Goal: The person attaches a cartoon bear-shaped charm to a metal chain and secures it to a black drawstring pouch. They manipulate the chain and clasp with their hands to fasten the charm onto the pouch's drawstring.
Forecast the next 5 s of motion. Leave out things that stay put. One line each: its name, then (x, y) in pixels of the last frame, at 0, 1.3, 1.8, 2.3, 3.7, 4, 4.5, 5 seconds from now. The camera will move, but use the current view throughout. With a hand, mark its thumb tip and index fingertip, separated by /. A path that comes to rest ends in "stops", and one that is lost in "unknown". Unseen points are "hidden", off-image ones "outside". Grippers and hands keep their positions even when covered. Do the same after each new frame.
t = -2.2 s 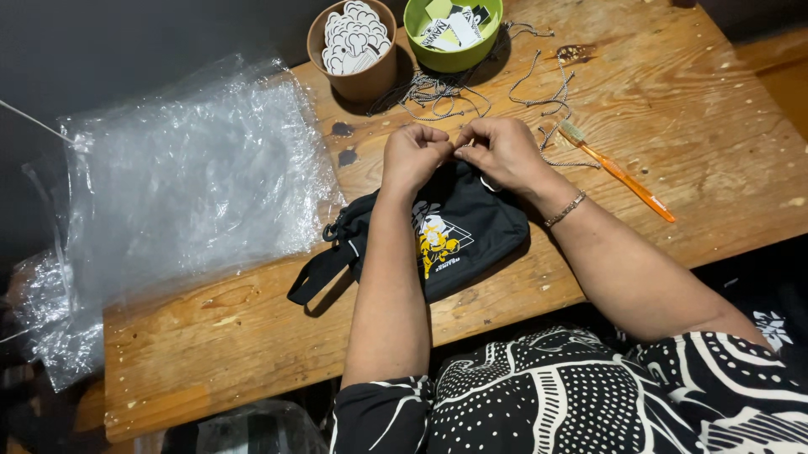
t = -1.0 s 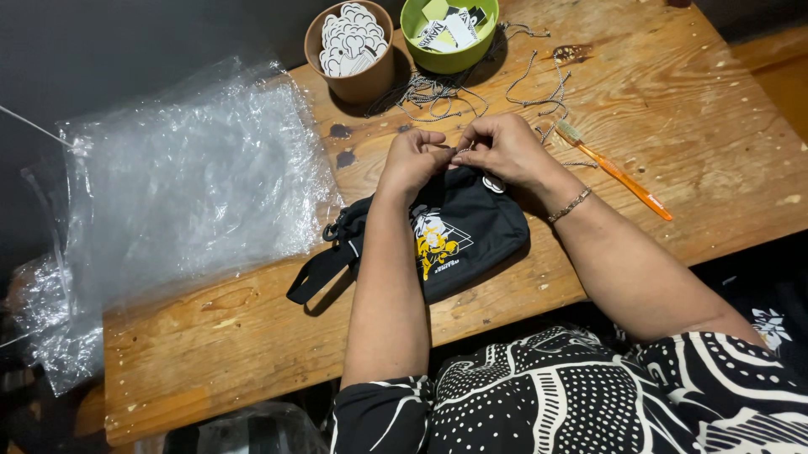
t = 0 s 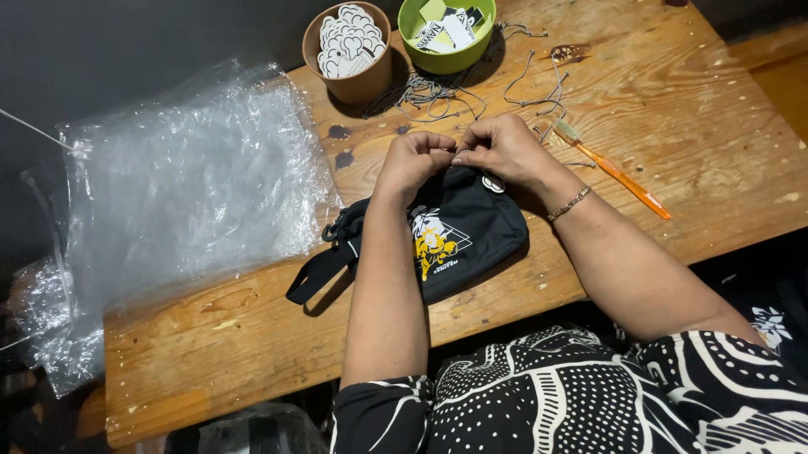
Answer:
brown and white cartoon charm tag with cord: (494, 182) (489, 161) (479, 155) (477, 138) (456, 125) (463, 135) stops
left hand: (452, 158)/(453, 142) (445, 135)/(448, 119) (447, 131)/(452, 118) (481, 144)/(470, 116) (458, 128)/(437, 109) (456, 126)/(433, 98) (454, 115)/(417, 78) (456, 113)/(441, 96)
right hand: (451, 164)/(454, 155) (485, 162)/(468, 142) (463, 141)/(457, 131) (478, 114)/(477, 106) (460, 142)/(461, 135) (453, 134)/(457, 126) (460, 129)/(463, 130) (459, 134)/(461, 139)

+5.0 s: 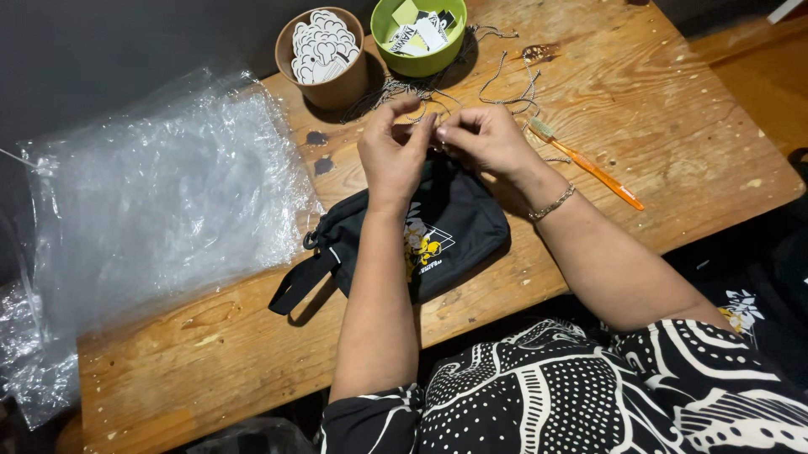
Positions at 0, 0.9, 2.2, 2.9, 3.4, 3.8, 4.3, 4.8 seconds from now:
left hand: (432, 116)/(416, 100) (443, 136)/(441, 137) (415, 127)/(424, 136) (436, 127)/(436, 131) (440, 141)/(449, 139) (443, 141)/(449, 138) (438, 148)/(442, 149) (443, 148)/(450, 139)
right hand: (436, 137)/(438, 142) (437, 134)/(443, 125) (448, 158)/(447, 150) (439, 146)/(439, 143) (440, 136)/(444, 130) (441, 140)/(444, 136) (442, 142)/(446, 135) (445, 147)/(444, 135)

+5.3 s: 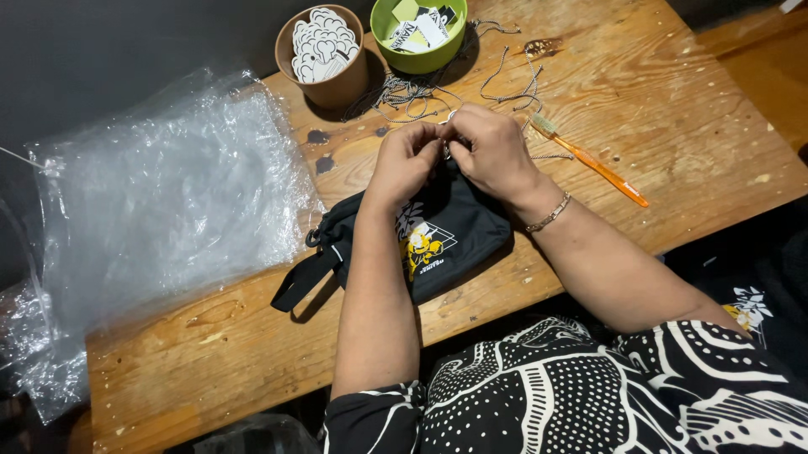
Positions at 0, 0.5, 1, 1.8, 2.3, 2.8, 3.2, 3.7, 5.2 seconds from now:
brown and white cartoon charm tag with cord: (447, 135) (443, 137) (442, 138) (445, 136) (445, 134) (444, 133) (442, 137) (443, 142) (452, 176)
left hand: (442, 142)/(453, 136) (439, 147)/(444, 146) (440, 147)/(448, 145) (438, 145)/(441, 150) (444, 154)/(446, 152) (446, 151)/(443, 150) (446, 154)/(442, 151) (430, 155)/(429, 156) (434, 140)/(434, 130)
right hand: (453, 140)/(448, 139) (454, 139)/(450, 140) (454, 142)/(447, 141) (451, 142)/(445, 138) (452, 142)/(446, 139) (455, 139)/(448, 136) (458, 141)/(452, 138) (473, 169)/(474, 162) (476, 157)/(476, 153)

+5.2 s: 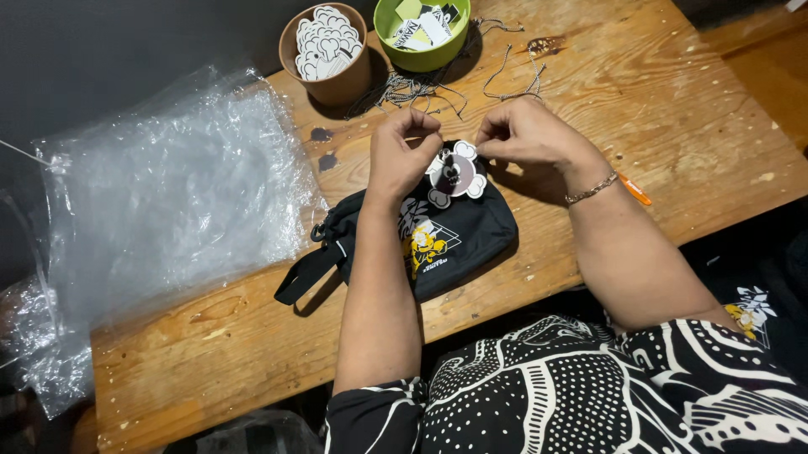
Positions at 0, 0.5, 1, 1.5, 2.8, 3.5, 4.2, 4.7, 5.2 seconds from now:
black pouch with yellow cartoon print: (427, 230) (426, 231) (425, 231) (435, 233) (454, 200) stops
brown and white cartoon charm tag with cord: (454, 174) (459, 179) (458, 180) (477, 193) (513, 144) (517, 129) (494, 133) stops
orange toothbrush: (625, 184) (625, 184) (625, 184) (625, 184) hidden (581, 168) hidden hidden hidden
left hand: (437, 138)/(438, 128) (451, 170)/(444, 164) (424, 175)/(413, 159) (442, 170)/(440, 161) (440, 145)/(416, 154) (433, 146)/(417, 145) (444, 145)/(416, 147) (451, 159)/(421, 143) (437, 152)/(419, 141)
right hand: (479, 155)/(479, 151) (462, 157)/(467, 148) (458, 146)/(459, 145) (467, 176)/(468, 162) (488, 138)/(496, 105) (447, 166)/(449, 149) (486, 113)/(507, 86) (489, 133)/(496, 102) (489, 129)/(498, 94)

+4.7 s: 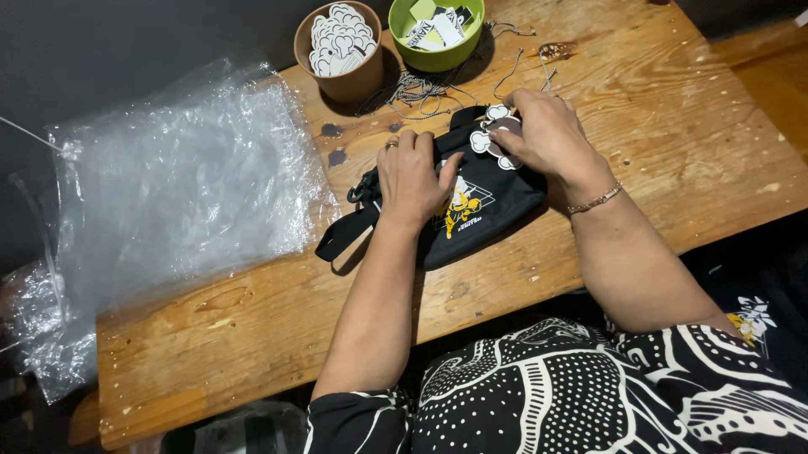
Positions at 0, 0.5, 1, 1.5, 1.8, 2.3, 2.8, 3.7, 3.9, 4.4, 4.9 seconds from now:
black pouch with yellow cartoon print: (456, 194) (456, 194) (454, 195) (451, 193) (452, 194) (452, 192) (448, 190) (447, 176) stops
brown and white cartoon charm tag with cord: (502, 136) (504, 136) (502, 135) (498, 135) (492, 138) (499, 120) stops
left hand: (459, 159)/(430, 141) (446, 151)/(428, 140) (445, 152)/(430, 146) (440, 148)/(426, 133) (474, 173)/(435, 157) (449, 158)/(432, 151) (415, 150)/(396, 154) (403, 150)/(373, 156) (403, 147)/(379, 148) (400, 137)/(393, 141) (411, 150)/(390, 168)
right hand: (497, 134)/(505, 104) (497, 131)/(507, 96) (495, 124)/(506, 98) (504, 114)/(513, 88) (493, 119)/(490, 119) (463, 168)/(454, 160) (408, 235)/(422, 170) (420, 200)/(429, 153) stops

